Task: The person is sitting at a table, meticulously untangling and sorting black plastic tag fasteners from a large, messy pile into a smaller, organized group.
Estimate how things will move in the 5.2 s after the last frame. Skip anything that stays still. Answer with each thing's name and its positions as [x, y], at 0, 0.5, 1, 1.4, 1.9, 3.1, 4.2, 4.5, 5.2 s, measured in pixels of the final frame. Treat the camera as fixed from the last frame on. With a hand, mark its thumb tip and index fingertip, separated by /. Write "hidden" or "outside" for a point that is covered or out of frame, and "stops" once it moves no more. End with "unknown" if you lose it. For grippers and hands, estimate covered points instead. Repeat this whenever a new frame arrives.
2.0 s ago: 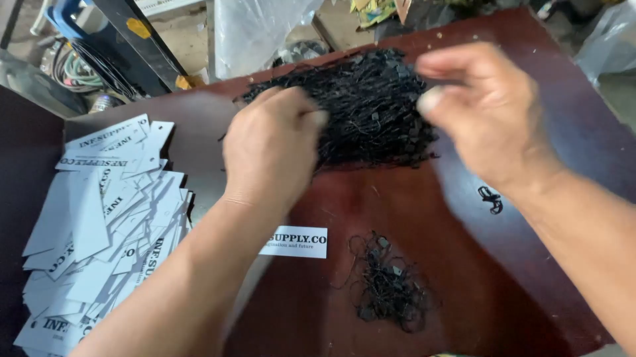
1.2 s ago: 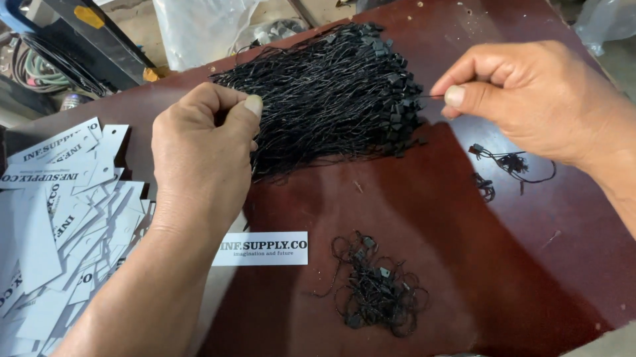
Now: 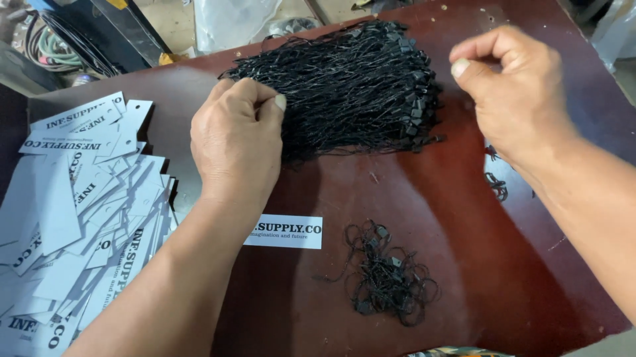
small tangled clump of black tag fasteners: [388, 278] [388, 278] [388, 278] [388, 278] [388, 278] [385, 280] [405, 291] [397, 302] [397, 302]
black string tag fastener: [368, 82] [384, 49] [349, 79] [344, 76] hidden hidden hidden hidden hidden
left hand: [272, 100]/[278, 113] [337, 54]/[330, 70] [253, 86]/[252, 106] [255, 92]/[256, 105] [233, 139]/[200, 89] [358, 252]/[352, 259] [402, 223]/[399, 178] [396, 225]/[404, 175] [371, 228]/[368, 244]
right hand: [459, 66]/[454, 60] [421, 35]/[422, 71] [445, 67]/[438, 67] [438, 51]/[432, 50] [552, 34]/[550, 10] [391, 247]/[396, 245] [404, 207]/[416, 207] [403, 203]/[404, 191] [430, 179]/[429, 182]

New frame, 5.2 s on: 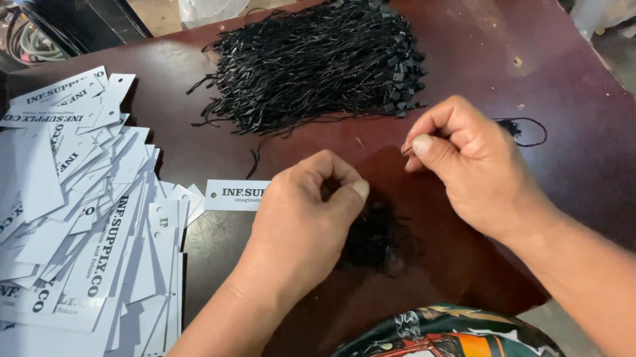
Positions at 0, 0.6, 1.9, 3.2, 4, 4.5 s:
small tangled clump of black tag fasteners: [372, 238] [372, 238] [372, 238] [372, 238] [372, 238] [352, 234]
black string tag fastener: [386, 166] [395, 151] [374, 150] [339, 26] [341, 48] hidden
left hand: [359, 188]/[357, 204] [376, 190]/[397, 182] [330, 170]/[346, 181] [233, 55]/[228, 61] [228, 82]/[228, 67] [378, 252]/[339, 209]
right hand: [416, 141]/[415, 143] [431, 117]/[437, 116] [431, 133]/[429, 134] outside [453, 25]/[450, 5] [370, 205]/[381, 208]

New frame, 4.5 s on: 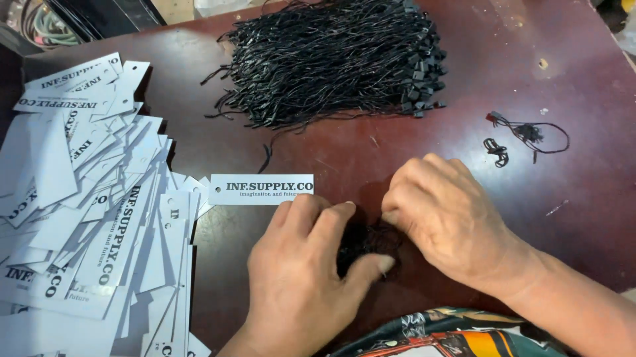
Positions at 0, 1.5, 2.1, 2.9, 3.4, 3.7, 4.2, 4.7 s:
small tangled clump of black tag fasteners: [366, 241] [377, 225] [385, 226] [388, 220] [385, 219] [370, 216] [368, 227] [386, 211]
white INF.SUPPLY.CO paper tag: [262, 188] [262, 188] [262, 188] [262, 188] [262, 188] [262, 188] [262, 188] [247, 185]
left hand: [388, 256]/[350, 212] [364, 179]/[364, 184] [406, 228]/[378, 217] [368, 193]/[367, 203] [366, 203]/[364, 207] [352, 211]/[350, 213] [353, 215]/[353, 219] [350, 195]/[343, 186]
right hand: [382, 209]/[393, 212] [445, 158]/[444, 152] [438, 171]/[437, 163] [405, 198]/[404, 198] [417, 184]/[411, 188] [380, 232]/[381, 228] [383, 218]/[387, 223] [442, 174]/[438, 167]

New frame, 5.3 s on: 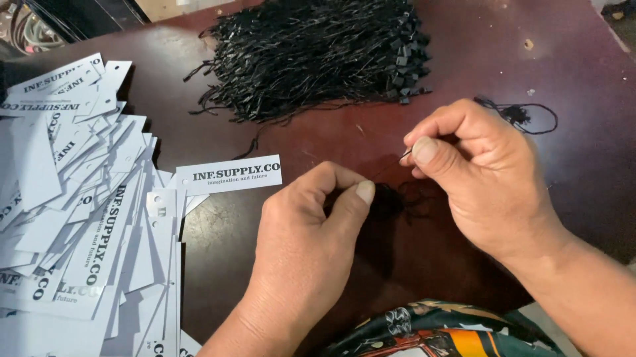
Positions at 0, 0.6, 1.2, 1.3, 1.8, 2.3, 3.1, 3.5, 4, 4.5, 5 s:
small tangled clump of black tag fasteners: [388, 202] [371, 189] [378, 200] [380, 193] [372, 162] [386, 166] stops
black string tag fastener: [401, 159] [409, 158] [398, 185] [397, 195] [364, 138] [416, 99] [372, 123] [368, 138] [366, 149] [365, 147] [365, 142]
left hand: [361, 190]/[369, 207] [400, 200]/[368, 124] [356, 217]/[345, 226] [346, 207]/[350, 223] [350, 141]/[353, 148] [348, 109]/[349, 148] [335, 96]/[345, 120] [274, 146]/[286, 167] [288, 187]/[301, 173] [279, 183]/[285, 179] [264, 182]/[279, 172]
right hand: [411, 143]/[413, 144] [426, 138]/[423, 141] [429, 150]/[426, 157] [417, 156]/[415, 166] [383, 175]/[383, 181] [496, 75]/[486, 82] [404, 142]/[401, 146] [463, 107]/[463, 109] [436, 121]/[439, 106] [445, 118]/[447, 108] [458, 112]/[461, 98]

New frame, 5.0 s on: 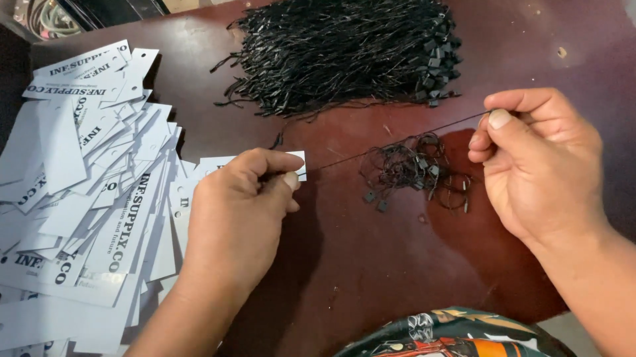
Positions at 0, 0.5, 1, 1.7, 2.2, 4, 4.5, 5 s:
black string tag fastener: [393, 144] [395, 146] [389, 57] [369, 6] outside hidden hidden hidden
left hand: [288, 179]/[302, 169] [290, 160]/[296, 178] [279, 89]/[278, 85] [257, 35]/[272, 27] [365, 9]/[361, 26] [215, 14]/[197, 17] unknown
right hand: [489, 118]/[494, 103] [488, 121]/[492, 112] [509, 16]/outside outside outside [541, 2]/outside outside outside

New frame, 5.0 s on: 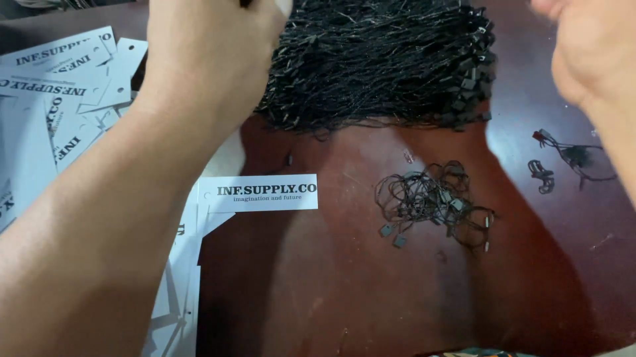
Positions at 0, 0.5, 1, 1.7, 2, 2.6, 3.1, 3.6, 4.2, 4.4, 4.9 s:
small tangled clump of black tag fasteners: [429, 201] [429, 201] [429, 201] [423, 202] [433, 210] [470, 259] [465, 280] [448, 307] stops
black string tag fastener: hidden hidden hidden hidden hidden [479, 248] [532, 246] [492, 193] [478, 182] [476, 184] [468, 188]
left hand: [251, 15]/[239, 34] [281, 63]/[287, 77] [279, 64]/[284, 60] [407, 229]/[411, 206] [402, 224]/[403, 211] [501, 286]/[496, 201] [497, 291]/[484, 206] [464, 217]/[482, 245] [453, 202]/[460, 223] [457, 207]/[478, 224] [458, 210]/[472, 180]
right hand: [541, 7]/outside [509, 20]/[515, 9] [495, 25]/[491, 12] [445, 208]/[443, 204] [474, 209]/[468, 202] [494, 248]/[491, 236] [600, 225]/[604, 196] [524, 176]/[526, 175] [519, 173]/[517, 175] [509, 173]/[507, 173] [514, 172]/[512, 173]

